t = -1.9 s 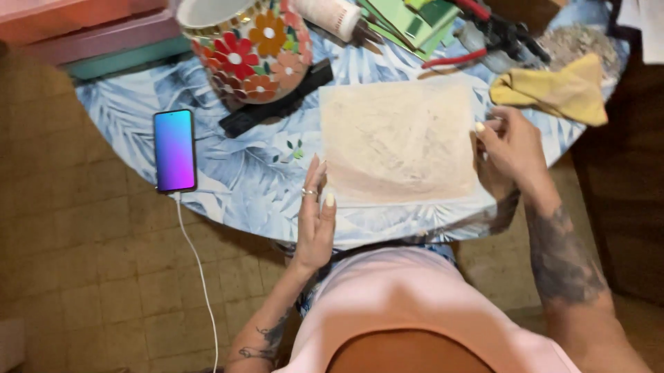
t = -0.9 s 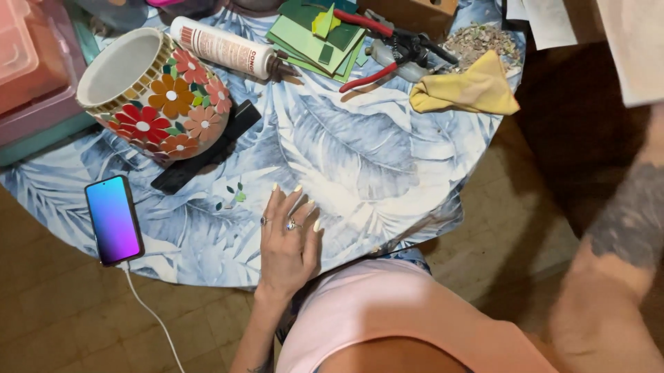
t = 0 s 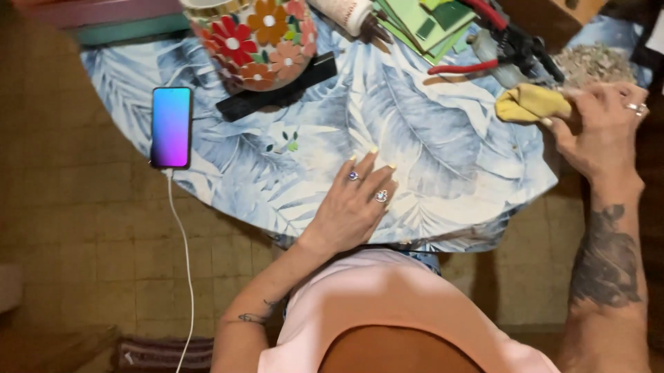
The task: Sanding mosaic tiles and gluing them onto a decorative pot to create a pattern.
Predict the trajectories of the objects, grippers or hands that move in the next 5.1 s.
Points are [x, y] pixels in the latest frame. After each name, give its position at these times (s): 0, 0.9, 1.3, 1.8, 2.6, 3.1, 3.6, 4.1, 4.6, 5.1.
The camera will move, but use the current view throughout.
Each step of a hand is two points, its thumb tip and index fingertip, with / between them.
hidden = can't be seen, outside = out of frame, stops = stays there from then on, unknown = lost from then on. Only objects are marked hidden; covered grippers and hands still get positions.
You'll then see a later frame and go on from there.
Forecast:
yellow cloth: [545, 104] [571, 129] stops
white glue bottle: [340, 8] [340, 8] [340, 8] [340, 8] [340, 8] [340, 8] [340, 8] [340, 8] outside outside
small green leaf tile: [293, 145] [293, 145] [293, 145] [293, 145] [293, 145] [288, 145] [312, 164] [318, 173] [317, 172] [312, 150]
left hand: [383, 205]/[392, 184] [362, 214]/[367, 201] [337, 198]/[342, 185] [226, 164]/[224, 152] [216, 171]/[211, 161] [221, 171]/[220, 159] [297, 173]/[305, 164] [310, 181]/[313, 175] [293, 178]/[288, 179] [285, 159]/[280, 159]
right hand: [557, 122]/[571, 97] [467, 122]/[466, 118] [368, 16]/[375, 3] [304, 110]/[295, 105] [286, 145]/[279, 131] [277, 147]/[275, 140] [294, 167]/[289, 167] [303, 173]/[295, 175] [321, 14]/outside outside

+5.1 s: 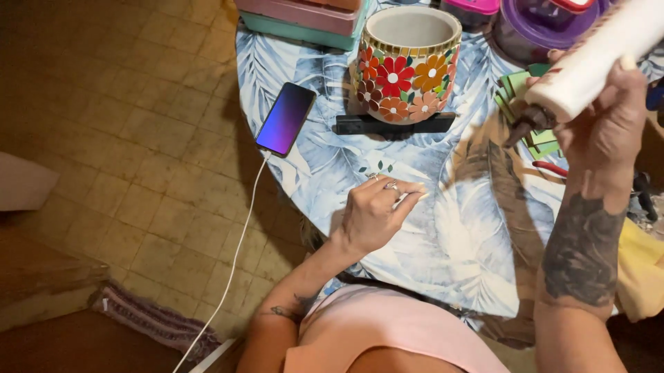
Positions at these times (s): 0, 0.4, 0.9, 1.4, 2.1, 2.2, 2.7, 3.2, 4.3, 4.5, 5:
white glue bottle: [600, 56] [600, 114] [589, 138] [583, 143] [586, 148] [586, 149] [584, 154] [589, 159] [614, 159] [610, 158] [535, 111]
small green leaf tile: [425, 192] [437, 180] [437, 178] [437, 182] [438, 182] [438, 183] [439, 185] [439, 188] [440, 187] [440, 188] [436, 192]
left hand: [421, 192]/[416, 190] [436, 183]/[423, 184] [436, 180]/[409, 202] [435, 183]/[408, 206] [434, 181]/[410, 209] [435, 181]/[412, 208] [436, 184]/[410, 211] [439, 187]/[413, 213] [448, 189]/[421, 209] [447, 188]/[427, 203] [431, 188]/[428, 186]
right hand: [602, 64]/[575, 52] [594, 141]/[630, 79] [553, 172]/outside [541, 174]/[638, 127] [545, 173]/outside [545, 176]/[663, 144] [551, 173]/[650, 138] [564, 179]/[643, 146] [556, 188]/[636, 142] [558, 188]/[637, 143] [518, 135]/[544, 115]

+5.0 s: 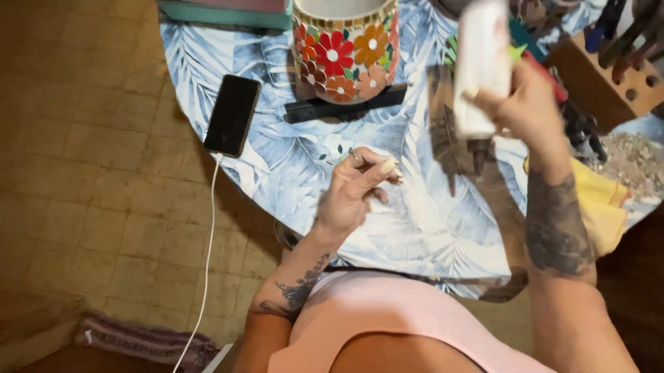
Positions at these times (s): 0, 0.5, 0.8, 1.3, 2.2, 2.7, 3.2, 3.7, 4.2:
white glue bottle: [482, 70] [397, 92] stops
small green leaf tile: [397, 169] [382, 134] [376, 123] [354, 27] [337, 25] [335, 25] [341, 31] [339, 30] [335, 29]
left hand: [389, 168]/[385, 166] [376, 136]/[375, 144] [377, 129]/[372, 138] [353, 90]/[346, 79] [339, 73]/[333, 48] stops
right hand: [469, 99]/[492, 74] [418, 124]/[412, 119] [381, 116]/[379, 117] [365, 28]/[361, 29] [347, 28]/[348, 27] [346, 26]/[343, 25] [351, 36]/[353, 36] [351, 36]/[353, 38] [347, 36]/[346, 37]

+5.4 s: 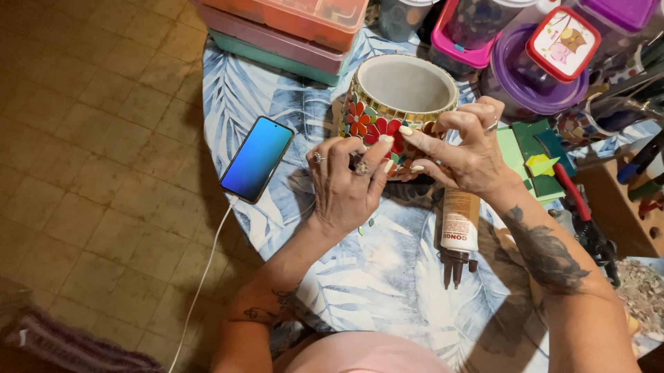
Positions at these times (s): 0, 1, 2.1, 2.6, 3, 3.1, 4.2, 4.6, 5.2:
left hand: [386, 162]/[389, 143] [392, 160]/[401, 139] [386, 160]/[387, 141] [386, 159]/[388, 142] [385, 160]/[386, 144] [385, 159]/[386, 143] [375, 263]/[379, 248] [326, 240]/[323, 223] [324, 234]/[323, 219]
right hand: [415, 165]/[408, 135] [418, 149]/[419, 142] [407, 175]/[407, 134] [411, 173]/[412, 132] [411, 166]/[411, 131] [412, 165]/[410, 131] [429, 286]/[449, 289] [431, 293]/[439, 293] [389, 292]/[384, 287]

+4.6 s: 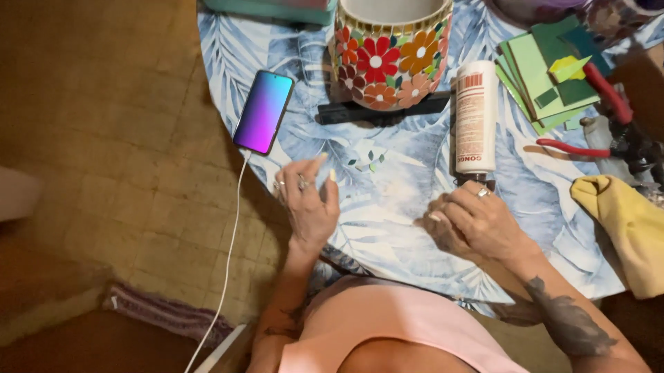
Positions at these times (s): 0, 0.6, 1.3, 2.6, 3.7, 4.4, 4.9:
white glue bottle: [475, 118] [475, 118] [475, 118] [479, 130] [617, 184] [614, 186] [617, 194]
small green leaf tile: [372, 167] [372, 167] [370, 170] [421, 195] [436, 203] stops
left hand: [328, 175]/[322, 158] [327, 171]/[324, 156] [321, 170]/[320, 160] [416, 197]/[414, 195] [434, 203]/[412, 216] [434, 204]/[423, 207] [436, 205]/[425, 207]
right hand: [437, 213]/[447, 214] [398, 219]/[393, 215] [377, 180]/[381, 172] [459, 157]/[504, 153] [563, 197]/[611, 160] [522, 207]/[639, 158] [531, 203]/[629, 166]

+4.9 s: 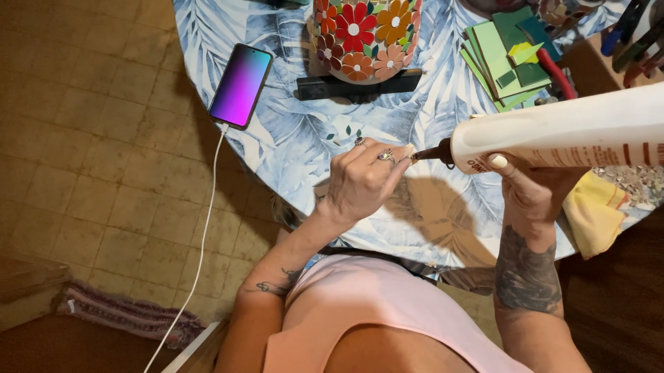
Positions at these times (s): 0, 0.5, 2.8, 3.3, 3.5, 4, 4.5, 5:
white glue bottle: [565, 131] [565, 133] [546, 59] [461, 64] stops
small green leaf tile: [412, 156] [412, 157] [414, 147] [407, 134] [404, 124] [394, 110] [391, 52] [382, 47]
left hand: [411, 155]/[400, 157] [410, 157]/[398, 161] [411, 154]/[399, 158] [401, 130]/[407, 136] [400, 126]/[405, 135] [383, 117]/[390, 117] [354, 102]/[353, 94] [363, 92]/[366, 40]
right hand: [495, 154]/[574, 108] [487, 159]/[599, 118] [486, 98]/[507, 79] [444, 117]/[443, 107] [415, 125]/[411, 125] [408, 110]/[406, 111] [397, 52]/[399, 46] [387, 49]/[389, 48]

